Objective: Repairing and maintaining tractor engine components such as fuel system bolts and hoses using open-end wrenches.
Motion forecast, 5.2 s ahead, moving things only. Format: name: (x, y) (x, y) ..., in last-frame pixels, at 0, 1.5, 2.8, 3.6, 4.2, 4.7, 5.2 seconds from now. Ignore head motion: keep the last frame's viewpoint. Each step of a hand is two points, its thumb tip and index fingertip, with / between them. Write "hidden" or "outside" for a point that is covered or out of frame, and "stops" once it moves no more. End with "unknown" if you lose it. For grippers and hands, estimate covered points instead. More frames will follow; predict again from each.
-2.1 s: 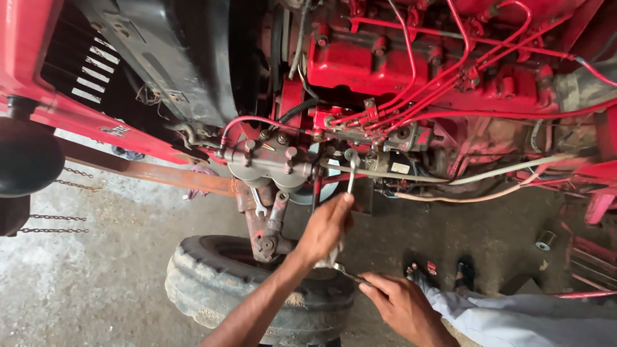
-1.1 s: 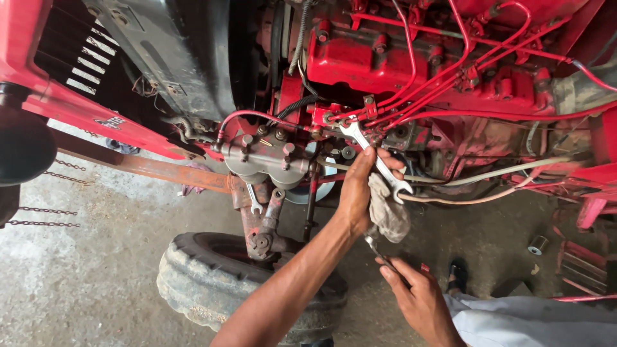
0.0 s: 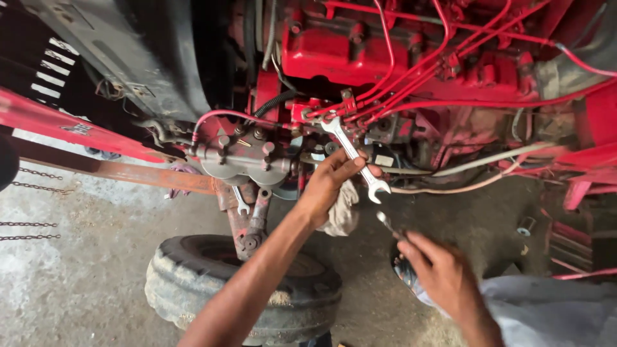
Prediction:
large silver open-end wrench: (355, 159) (364, 164) (338, 153) (339, 159) stops
dark steel ring spanner: (401, 238) (418, 217) (379, 251) (371, 238) (360, 217) (364, 226) (368, 232)
dirty off-white rag: (341, 211) (394, 233) (344, 206) (328, 215) (320, 211) (345, 232) (348, 226)
left hand: (360, 159)/(367, 158) (372, 171)/(386, 179) (344, 163)/(349, 175) (345, 178)/(346, 170) (337, 178)/(343, 168) (344, 173)/(353, 189) (344, 171)/(352, 188)
right hand: (407, 246)/(404, 235) (421, 228)/(426, 219) (382, 259)/(379, 243) (374, 244)/(372, 230) (356, 222)/(360, 213) (355, 226)/(355, 214) (371, 240)/(368, 238)

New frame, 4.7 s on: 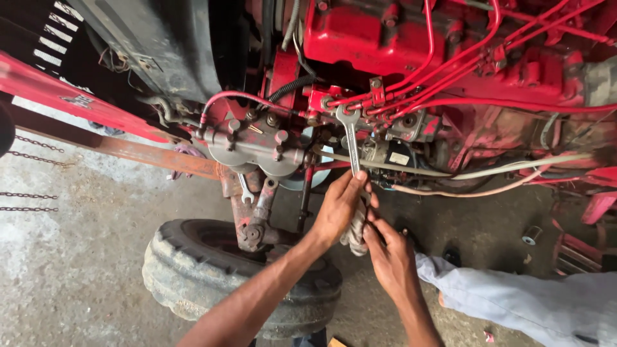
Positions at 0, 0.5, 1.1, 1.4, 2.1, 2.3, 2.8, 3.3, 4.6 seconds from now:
dark steel ring spanner: (376, 229) (379, 234) (371, 234) (381, 234) (381, 232) (384, 231) stops
dirty off-white rag: (357, 234) (360, 228) (358, 233) (365, 233) (364, 235) (367, 235) (367, 237) (369, 232) (371, 232)
right hand: (367, 229)/(367, 215) (381, 243)/(378, 241) (374, 240)/(377, 253) (384, 239)/(386, 250) (381, 240)/(381, 251) (387, 239)/(388, 245) stops

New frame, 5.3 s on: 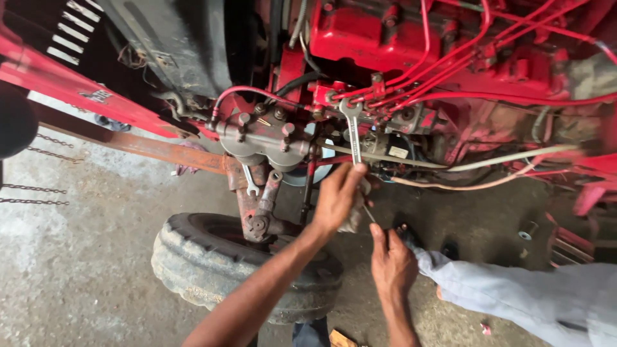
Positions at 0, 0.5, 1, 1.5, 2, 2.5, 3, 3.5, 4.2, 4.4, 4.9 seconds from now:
large silver open-end wrench: (356, 147) (353, 149) (353, 150) (352, 147) (380, 158) (376, 153) (395, 154) (404, 146) (411, 158) (402, 183) (385, 189)
dark steel ring spanner: (373, 221) (370, 220) (363, 222) (360, 227) (400, 235) (394, 235) (449, 233) (478, 203) (487, 216) (463, 247) (425, 253)
dirty off-white rag: (352, 217) (336, 220) (339, 219) (345, 211) (389, 224) (381, 222) (422, 219) (443, 198) (446, 217) (417, 238) (373, 251)
left hand: (360, 166)/(368, 177) (337, 168)/(351, 179) (343, 166)/(348, 175) (359, 163)/(362, 174) (386, 170)/(393, 186) (382, 166)/(388, 183) (403, 167)/(416, 176) (412, 151)/(428, 158) (424, 165)/(437, 172) (413, 198)/(421, 195) (393, 189)/(397, 207)
right hand: (375, 228)/(381, 239) (373, 228)/(378, 243) (362, 228)/(364, 240) (362, 239)/(362, 243) (406, 245)/(401, 243) (397, 243)/(391, 240) (452, 237)/(453, 233) (489, 212)/(489, 201) (507, 225)/(511, 208) (467, 257)/(468, 238) (434, 266)/(431, 256)

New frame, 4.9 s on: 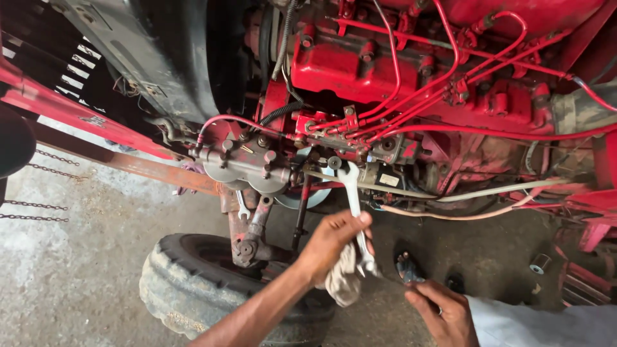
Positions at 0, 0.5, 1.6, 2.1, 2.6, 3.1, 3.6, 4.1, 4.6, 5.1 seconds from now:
large silver open-end wrench: (357, 216) (344, 202) (373, 170) (370, 171) (371, 173) (371, 172) (373, 169) (371, 171) stops
dark steel ring spanner: (403, 284) (435, 270) (430, 180) (421, 184) (436, 239) (442, 215) (444, 230) (439, 239) (437, 242) (432, 243)
dirty off-white rag: (342, 280) (332, 259) (362, 226) (359, 234) (359, 235) (376, 229) (397, 221) (388, 227) (367, 251) (376, 256)
left hand: (365, 216)/(369, 234) (352, 208)/(360, 206) (378, 171)/(387, 173) (381, 186)/(390, 182) (386, 189)/(392, 186) (375, 177)/(388, 183) (368, 164)/(389, 183) (354, 165)/(384, 179) (342, 190)/(365, 199) (353, 194)/(375, 204)
right hand: (411, 298)/(410, 287) (439, 287)/(438, 281) (402, 196)/(394, 198) (397, 204)/(392, 196) (454, 253)/(451, 232) (467, 224)/(461, 207) (462, 248)/(466, 236) (456, 248)/(473, 255) (452, 252)/(472, 265) (444, 259)/(463, 270)

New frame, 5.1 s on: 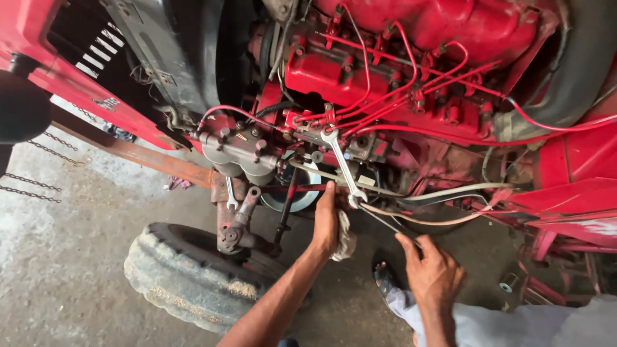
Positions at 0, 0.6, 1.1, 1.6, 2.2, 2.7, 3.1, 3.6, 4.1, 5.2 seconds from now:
large silver open-end wrench: (343, 166) (340, 169) (343, 169) (339, 165) (359, 173) (369, 168) (374, 164) (375, 161) (373, 162) (371, 164)
dark steel ring spanner: (391, 227) (381, 230) (382, 234) (383, 233) (409, 241) (440, 219) (453, 202) (455, 190) (452, 191) (436, 202)
dirty off-white rag: (344, 239) (348, 239) (340, 239) (346, 224) (379, 232) (406, 222) (417, 213) (421, 205) (417, 206) (391, 227)
left hand: (329, 184)/(347, 194) (334, 182)/(356, 190) (331, 184)/(349, 195) (344, 175)/(357, 190) (364, 183)/(375, 198) (374, 175)/(390, 186) (380, 170)/(397, 177) (382, 166)/(400, 172) (379, 167)/(398, 173) (369, 179)/(383, 181)
right hand: (400, 240)/(415, 251) (393, 240)/(407, 253) (388, 244)/(402, 257) (394, 243)/(402, 246) (419, 250)/(424, 245) (456, 228)/(464, 219) (468, 209)/(477, 197) (469, 196)/(478, 184) (464, 198)/(475, 188) (453, 206)/(474, 210)

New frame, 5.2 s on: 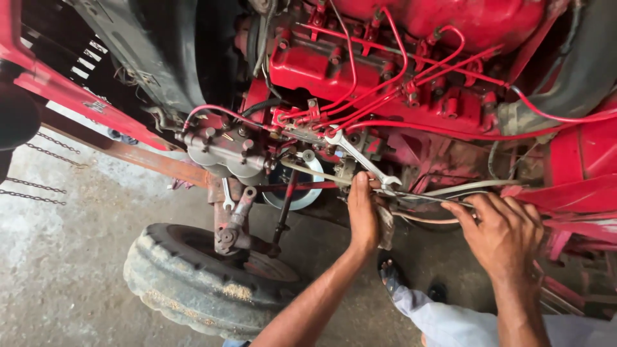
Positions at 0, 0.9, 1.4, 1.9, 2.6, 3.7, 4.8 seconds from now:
large silver open-end wrench: (362, 160) (356, 158) (360, 158) (367, 163) (311, 258) (193, 291) (216, 288)
dark steel ring spanner: (432, 200) (426, 201) (432, 202) (454, 193) (297, 274) (184, 276) (201, 286)
dirty off-white rag: (385, 227) (391, 215) (388, 217) (370, 236) outside outside (197, 313)
left hand: (360, 176)/(377, 177) (369, 164)/(384, 164) (374, 163)/(382, 166) (381, 172)/(391, 178) (274, 315)/(276, 315) (191, 303)/(200, 309) (199, 278)/(196, 261)
right hand: (451, 204)/(474, 208) (441, 207)/(462, 209) (447, 206)/(464, 201) (498, 207)/(478, 190) (296, 293)/(288, 281) (204, 298)/(201, 281) (229, 133)/(230, 130)

